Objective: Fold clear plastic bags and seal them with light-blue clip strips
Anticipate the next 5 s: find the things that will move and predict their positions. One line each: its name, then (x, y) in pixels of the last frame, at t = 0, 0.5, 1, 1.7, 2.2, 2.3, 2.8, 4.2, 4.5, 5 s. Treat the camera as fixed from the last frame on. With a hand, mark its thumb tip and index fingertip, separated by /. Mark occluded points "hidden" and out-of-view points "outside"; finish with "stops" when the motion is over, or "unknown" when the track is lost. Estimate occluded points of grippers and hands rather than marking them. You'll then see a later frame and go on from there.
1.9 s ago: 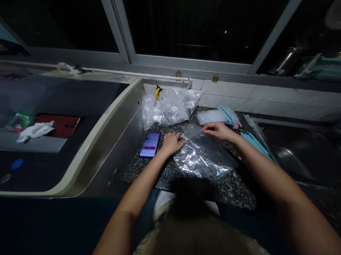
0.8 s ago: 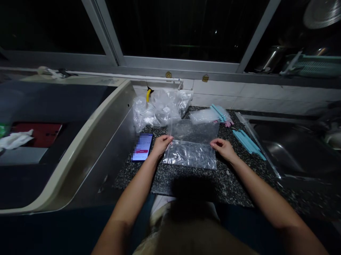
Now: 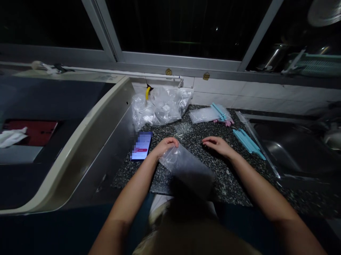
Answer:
small clear plastic bag: (186, 169) (192, 167) (183, 169) (181, 164) (179, 164) stops
light-blue clip strip: hidden hidden hidden hidden (250, 137) (250, 136) (232, 125) (183, 143) stops
left hand: (178, 145)/(176, 147) (174, 133)/(181, 138) (183, 143)/(181, 144) (185, 146)/(183, 149) (184, 145)/(182, 147) (184, 145)/(182, 147) (184, 145)/(181, 147) (180, 139)/(178, 145) (182, 142)/(181, 146) (175, 134)/(178, 143)
right hand: (204, 145)/(202, 143) (190, 147)/(193, 148) (194, 147)/(196, 149) (222, 138)/(222, 138) (253, 139)/(254, 140) (253, 139)/(254, 140) (236, 132)/(236, 132) (187, 149)/(189, 145) stops

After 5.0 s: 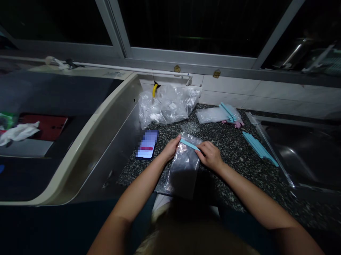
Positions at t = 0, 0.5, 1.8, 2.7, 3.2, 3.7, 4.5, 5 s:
small clear plastic bag: (183, 166) (184, 165) (185, 162) (174, 155) (172, 153) (173, 153) (176, 157) (181, 153)
light-blue clip strip: (190, 145) (191, 144) (194, 140) (198, 136) (194, 136) (195, 136) (201, 144) (202, 142)
left hand: (182, 134)/(185, 143) (183, 134)/(184, 143) (184, 136)/(182, 143) (168, 130)/(169, 135) (164, 130)/(166, 135) (165, 130)/(167, 135) (172, 133)/(174, 139) (177, 137)/(177, 137)
right hand: (197, 150)/(195, 149) (198, 150)/(195, 148) (202, 145)/(201, 142) (206, 137)/(203, 134) (202, 137)/(201, 135) (205, 137)/(204, 135) (198, 145)/(199, 139) (200, 142)/(200, 142)

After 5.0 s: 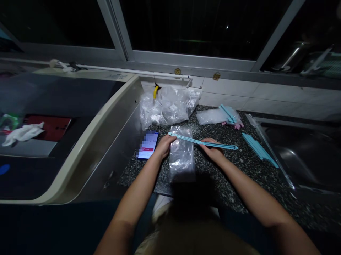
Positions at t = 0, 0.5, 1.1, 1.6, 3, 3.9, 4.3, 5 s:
small clear plastic bag: (182, 154) (181, 160) (182, 159) (182, 159) (181, 162) (181, 167) (180, 167) (178, 165)
light-blue clip strip: (202, 143) (211, 137) (202, 144) (201, 143) (185, 139) (186, 143) stops
left hand: (178, 138)/(177, 138) (183, 144)/(184, 139) (183, 142)/(180, 145) (182, 142)/(180, 145) (184, 143)/(183, 145) (186, 143)/(184, 149) (188, 144)/(184, 151) (183, 141)/(181, 144)
right hand: (200, 143)/(200, 143) (209, 137)/(210, 137) (200, 145)/(201, 145) (202, 145)/(201, 144) (203, 146)/(195, 141) (196, 148)/(195, 143) (195, 150)/(196, 148) (194, 151)/(195, 150)

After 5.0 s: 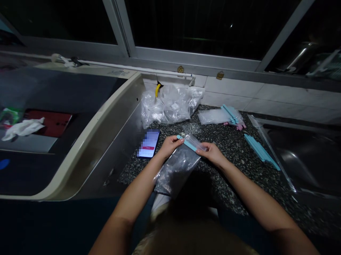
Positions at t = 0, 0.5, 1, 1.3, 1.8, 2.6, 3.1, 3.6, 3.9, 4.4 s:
small clear plastic bag: (179, 165) (181, 163) (191, 163) (187, 169) (185, 152) (184, 163) (218, 123) (220, 114) stops
light-blue clip strip: (188, 143) (191, 140) (195, 140) (189, 145) (182, 132) (189, 142) (229, 113) (235, 110) (233, 111) (233, 114)
left hand: (185, 141)/(183, 143) (187, 142)/(185, 147) (192, 154)/(189, 157) (192, 150)/(191, 147) (181, 136)/(180, 135) (189, 146)/(187, 147) (197, 129)/(197, 130) unknown
right hand: (195, 151)/(196, 150) (199, 147)/(199, 146) (204, 146)/(204, 144) (200, 148)/(200, 146) (192, 152)/(196, 155) (200, 148)/(203, 150) (232, 121)/(236, 126) (233, 114)/(236, 118) (233, 111)/(235, 109) (186, 115)/(185, 115)

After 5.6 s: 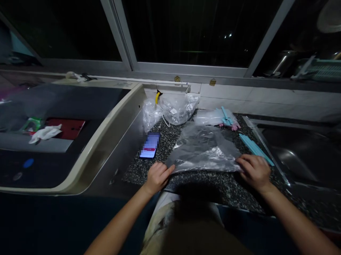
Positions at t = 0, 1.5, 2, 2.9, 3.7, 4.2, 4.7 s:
large clear plastic bag: (205, 149) (200, 176) (208, 175) (206, 155) (198, 145) (197, 151) (202, 157)
left hand: (170, 172)/(175, 166) (161, 149)/(159, 142) (175, 181)/(184, 170) (176, 168)/(171, 176) (171, 155)/(173, 162) (170, 159)/(170, 159) (171, 167)/(169, 172)
right hand: (239, 164)/(234, 160) (254, 198)/(256, 203) (269, 196)/(267, 200) (260, 149)/(245, 147) (224, 153)/(223, 154) (233, 164)/(234, 167) (239, 174)/(241, 180)

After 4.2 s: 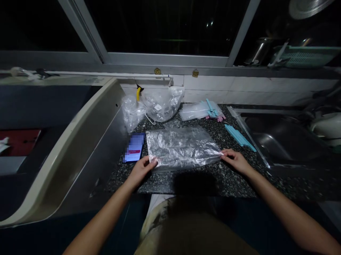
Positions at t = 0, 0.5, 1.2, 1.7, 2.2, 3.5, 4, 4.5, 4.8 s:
large clear plastic bag: (184, 148) (190, 153) (195, 160) (195, 162) (195, 171) (181, 164) (177, 159) (177, 158) (177, 163)
left hand: (156, 160)/(157, 159) (159, 168)/(158, 173) (164, 167)/(161, 163) (178, 179)/(181, 171) (190, 187)/(192, 187) (155, 181)/(156, 183) (158, 174)/(153, 161) (159, 179)/(163, 175) (161, 186)/(168, 177)
right hand: (220, 156)/(221, 159) (226, 165)/(228, 170) (232, 181)/(232, 173) (231, 184)/(229, 185) (228, 186)/(222, 176) unknown

